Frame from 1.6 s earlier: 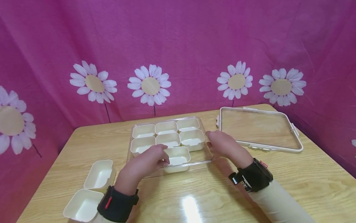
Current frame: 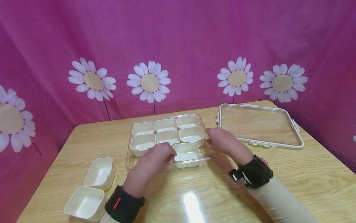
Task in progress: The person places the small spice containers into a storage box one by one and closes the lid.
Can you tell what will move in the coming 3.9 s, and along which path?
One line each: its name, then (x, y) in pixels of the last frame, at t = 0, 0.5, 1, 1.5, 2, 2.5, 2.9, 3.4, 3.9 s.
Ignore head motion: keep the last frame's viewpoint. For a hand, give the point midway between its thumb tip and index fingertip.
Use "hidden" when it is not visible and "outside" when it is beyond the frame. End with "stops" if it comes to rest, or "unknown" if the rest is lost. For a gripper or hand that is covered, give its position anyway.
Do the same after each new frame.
small cream spice container: (186, 154) (191, 153) (193, 152) stops
left hand: (174, 158) (181, 158) (182, 159) (185, 159) (187, 159) (187, 160) (187, 160) (180, 156) (144, 144)

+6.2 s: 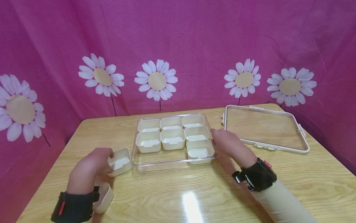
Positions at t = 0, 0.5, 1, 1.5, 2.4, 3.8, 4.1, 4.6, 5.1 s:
small cream spice container: (119, 162) (120, 162) (118, 158) (114, 151) (145, 137) (167, 153) stops
left hand: (119, 162) (120, 162) (117, 157) (111, 148) (144, 137) (163, 156) (162, 157) (161, 156) (161, 159)

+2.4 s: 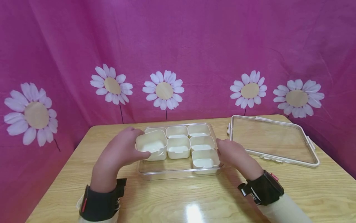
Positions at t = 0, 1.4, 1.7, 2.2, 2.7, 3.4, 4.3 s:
small cream spice container: (151, 144) (172, 161) (171, 163) (172, 163) (173, 162) (177, 162) (179, 162)
left hand: (151, 143) (168, 164) (167, 165) (167, 163) (166, 166) (170, 167) (170, 166)

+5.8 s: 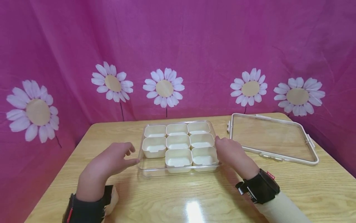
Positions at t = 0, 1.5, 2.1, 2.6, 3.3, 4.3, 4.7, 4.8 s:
small cream spice container: (112, 199) (120, 170) (123, 166) (123, 167) (123, 167) (118, 150) (133, 145) (137, 146)
left hand: (141, 159) (122, 161) (122, 163) (123, 163) (123, 164) (120, 150) (135, 145) (138, 146)

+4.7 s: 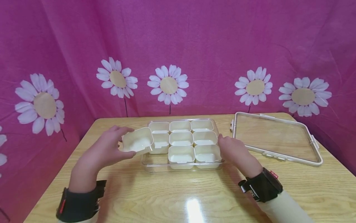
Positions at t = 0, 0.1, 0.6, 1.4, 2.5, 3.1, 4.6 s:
small cream spice container: (137, 141) (141, 142) (153, 147) (156, 153) (157, 156) (157, 157) (162, 150)
left hand: (139, 141) (142, 142) (149, 153) (152, 161) (152, 161) (153, 161) (158, 157)

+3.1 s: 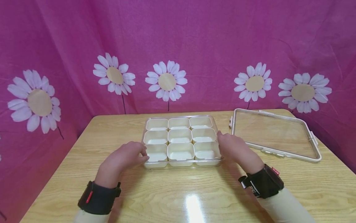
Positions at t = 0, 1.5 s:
small cream spice container: (155, 155) (160, 148)

